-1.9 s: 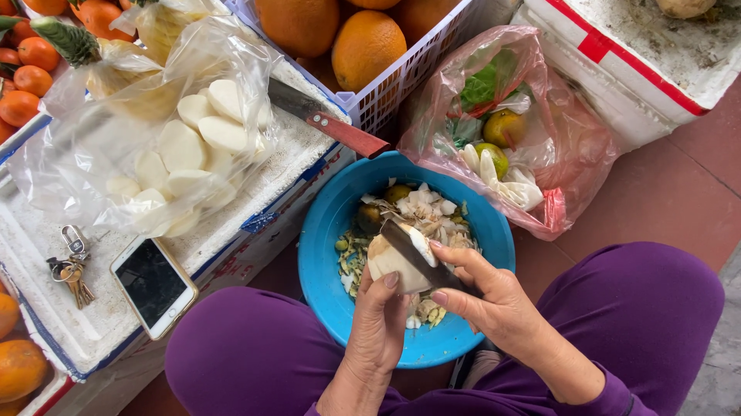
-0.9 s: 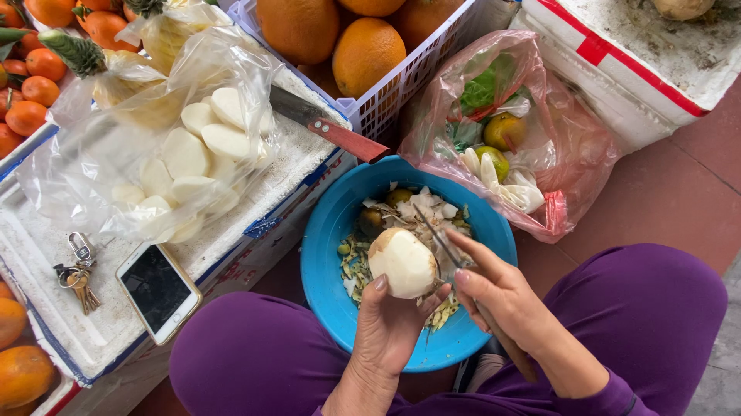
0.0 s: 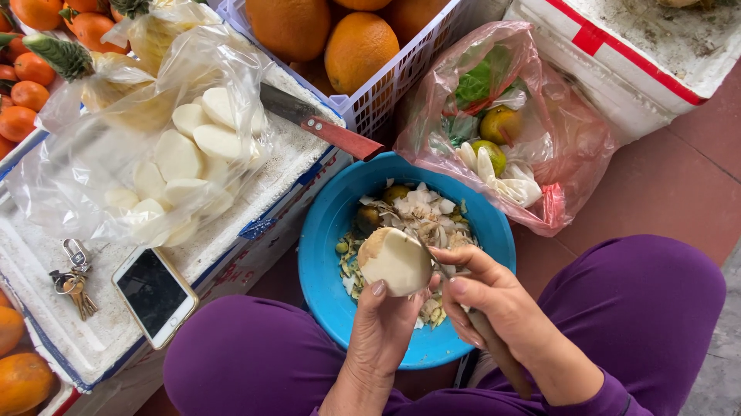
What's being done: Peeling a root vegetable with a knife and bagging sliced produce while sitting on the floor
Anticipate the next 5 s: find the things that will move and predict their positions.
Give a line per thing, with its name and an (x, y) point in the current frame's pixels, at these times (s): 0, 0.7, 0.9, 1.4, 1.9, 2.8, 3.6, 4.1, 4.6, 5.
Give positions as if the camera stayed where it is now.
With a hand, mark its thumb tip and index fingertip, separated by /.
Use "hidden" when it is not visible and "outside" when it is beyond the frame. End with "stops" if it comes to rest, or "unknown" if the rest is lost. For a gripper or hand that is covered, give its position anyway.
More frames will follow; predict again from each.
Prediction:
partly peeled white jicama: (395, 262) (380, 253) (380, 251) (379, 250) (377, 250) (372, 249) (374, 250) (399, 261) (421, 273) (419, 279)
dark knife with brown wooden handle: (470, 309) (438, 297) (427, 294) (427, 291) (429, 291) (428, 293) (442, 291) (488, 278) (487, 298) (479, 298)
left hand: (383, 285)/(399, 247) (373, 271)/(391, 243) (374, 271)/(395, 248) (378, 275)/(397, 257) (375, 277)/(390, 246) (367, 270)/(389, 243) (375, 279)/(386, 248) (398, 290)/(391, 238) (419, 292)/(410, 259) (417, 299)/(414, 263)
right hand: (456, 284)/(437, 254) (429, 296)/(423, 237) (409, 307)/(415, 239) (405, 301)/(415, 241) (410, 301)/(412, 238) (424, 301)/(418, 238) (442, 262)/(426, 255) (486, 259)/(464, 220) (470, 317)/(454, 245) (458, 319)/(446, 256)

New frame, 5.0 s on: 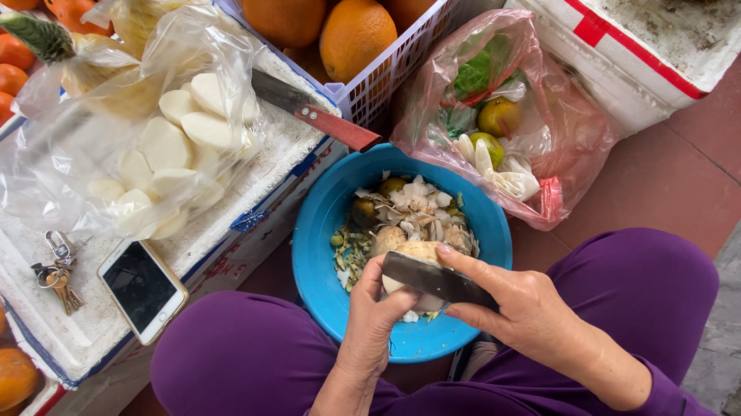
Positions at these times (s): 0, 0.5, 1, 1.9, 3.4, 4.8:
partly peeled white jicama: (416, 275) (423, 281) (421, 284) (413, 281) (401, 283) (393, 294)
dark knife with brown wooden handle: (477, 296) (495, 275) (504, 273) (483, 288) (472, 312) (470, 336)
left hand: (413, 296)/(410, 258) (413, 304)/(411, 253) (404, 301)/(416, 256) (397, 299)/(408, 253) (374, 291)/(402, 260) (374, 312)/(398, 260)
right hand: (455, 316)/(443, 252) (491, 258)/(469, 240) (500, 247)/(472, 216) (485, 272)/(461, 247) (474, 314)/(431, 271) (440, 354)/(423, 275)

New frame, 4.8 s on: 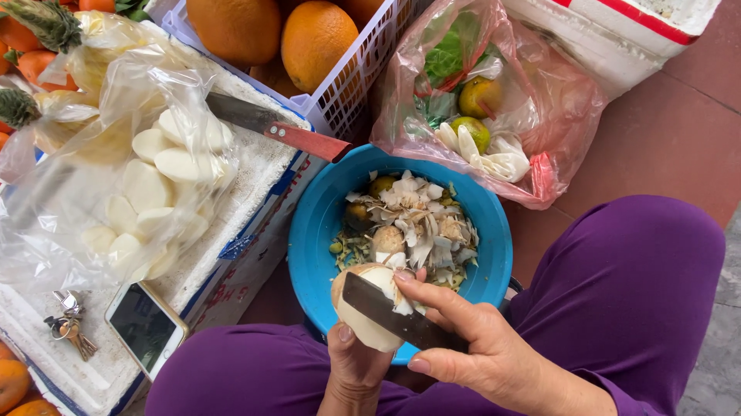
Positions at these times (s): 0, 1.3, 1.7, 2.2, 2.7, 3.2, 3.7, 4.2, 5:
partly peeled white jicama: (373, 305) (404, 296) (408, 298) (405, 304) (419, 311) (423, 315) (420, 321) (437, 325) (430, 327)
dark knife with brown wooden handle: (446, 342) (507, 293) (462, 310) (458, 298) (480, 287) (464, 298) (468, 314) (497, 284) (518, 359)
left hand: (352, 327)/(376, 268) (392, 313)/(399, 272) (397, 315)/(402, 280) (401, 317)/(406, 285) (413, 336)/(409, 282) (413, 336)/(416, 287) (422, 341)/(424, 297) (431, 357)/(430, 294) (423, 363)/(416, 295)
right hand: (416, 366)/(395, 284) (478, 285)/(452, 215) (450, 336)/(422, 268) (448, 317)/(428, 278) (471, 266)/(454, 258) (468, 316)/(433, 258) (462, 340)/(431, 295) (480, 262)/(456, 256) (498, 396)/(450, 305)

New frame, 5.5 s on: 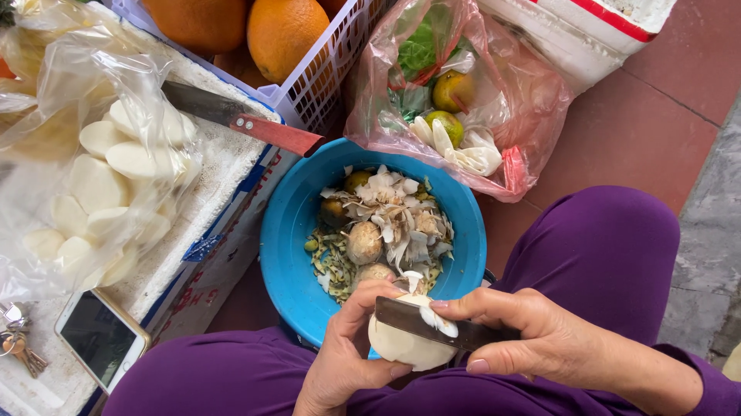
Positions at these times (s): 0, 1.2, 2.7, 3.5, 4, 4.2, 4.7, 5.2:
partly peeled white jicama: (412, 332) (412, 310) (400, 267) (360, 280) (363, 280) (366, 291) (368, 299) (367, 298)
dark knife with brown wooden handle: (480, 336) (509, 301) (446, 280) (424, 300) (434, 319) (422, 304) (445, 335) (419, 310)
left hand: (407, 375)/(402, 301) (400, 328)/(401, 281) outside (366, 311)/(338, 272) (374, 316)/(337, 275) (384, 321)/(344, 280) (369, 331)/(348, 272) (374, 330)/(346, 272)
right hand: (474, 368)/(437, 318) (466, 287)/(459, 204) (427, 278)/(414, 213) (399, 305)/(433, 209) (419, 341)/(411, 258) (411, 324)/(405, 243) (431, 361)/(414, 274) (405, 332)/(386, 274)

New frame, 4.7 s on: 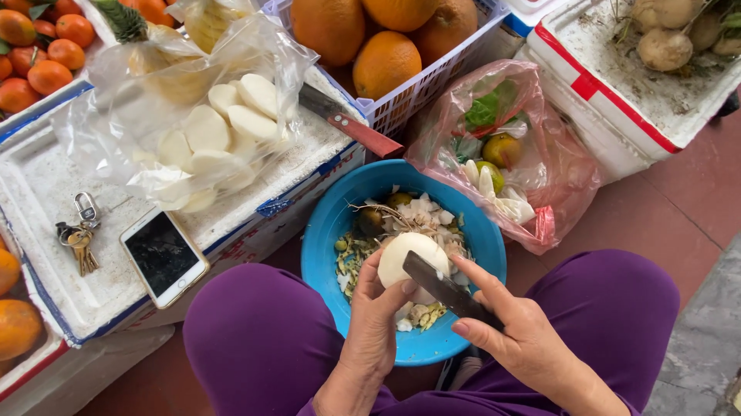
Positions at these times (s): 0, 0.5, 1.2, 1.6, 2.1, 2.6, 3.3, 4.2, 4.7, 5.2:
partly peeled white jicama: (413, 266) (410, 267) (397, 259) (384, 249) (379, 249) (371, 254) (368, 251) (368, 259) (376, 260) (378, 259)
dark knife with brown wooden handle: (470, 309) (454, 283) (480, 279) (427, 303) (418, 290) (453, 276) (411, 289) (412, 288) (439, 287) (424, 304)
left hand: (413, 286)/(398, 244) (414, 289)/(394, 245) (377, 270)/(398, 236) (369, 260)/(386, 240) (369, 265)/(377, 236) (355, 264)/(375, 238) (352, 265)/(369, 242) (353, 273)/(372, 249) (355, 264)/(378, 246) (363, 268)/(367, 245)
right hand: (455, 326)/(455, 257) (439, 297)/(434, 249) (478, 254)/(448, 228) (407, 318)/(410, 254) (397, 300)/(403, 243) (452, 253)/(429, 230) (402, 290)/(390, 241) (404, 287)/(394, 242) (446, 271)/(411, 260) (404, 325)/(396, 250)

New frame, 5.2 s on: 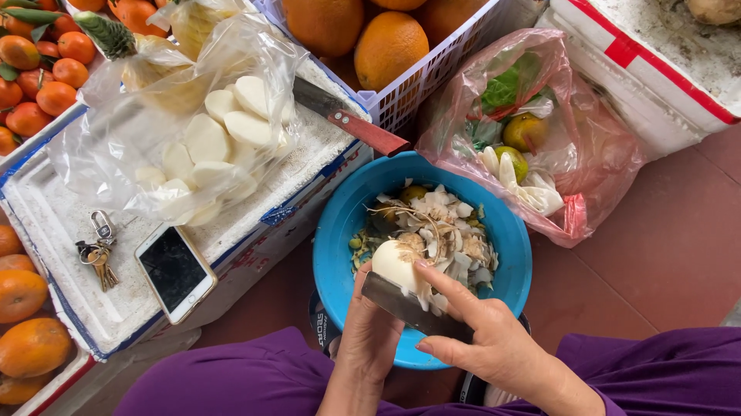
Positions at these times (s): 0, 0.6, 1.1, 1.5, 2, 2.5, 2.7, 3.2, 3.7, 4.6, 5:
dark knife with brown wooden handle: (452, 328) (443, 308) (445, 314) (442, 317) (447, 307) (465, 306) (465, 308) (439, 309) (436, 300) (482, 327) (444, 323)
left hand: (382, 288)/(387, 256) (378, 289)/(383, 259) (393, 295)/(384, 254) (398, 298)/(379, 255) (399, 302)/(379, 258) (394, 301)/(392, 252) (400, 300)/(389, 246) (399, 296)/(379, 253) (400, 297)/(374, 249) (377, 285)/(383, 256) (382, 290)/(378, 255)
right hand: (430, 351)/(419, 266) (438, 315)/(418, 270) (432, 332)/(420, 257) (426, 341)/(416, 260) (435, 312)/(421, 261) (464, 282)/(422, 267) (456, 303)/(423, 258) (418, 327)/(416, 262) (427, 294)/(415, 257) (449, 312)/(443, 238) (423, 337)/(415, 268)

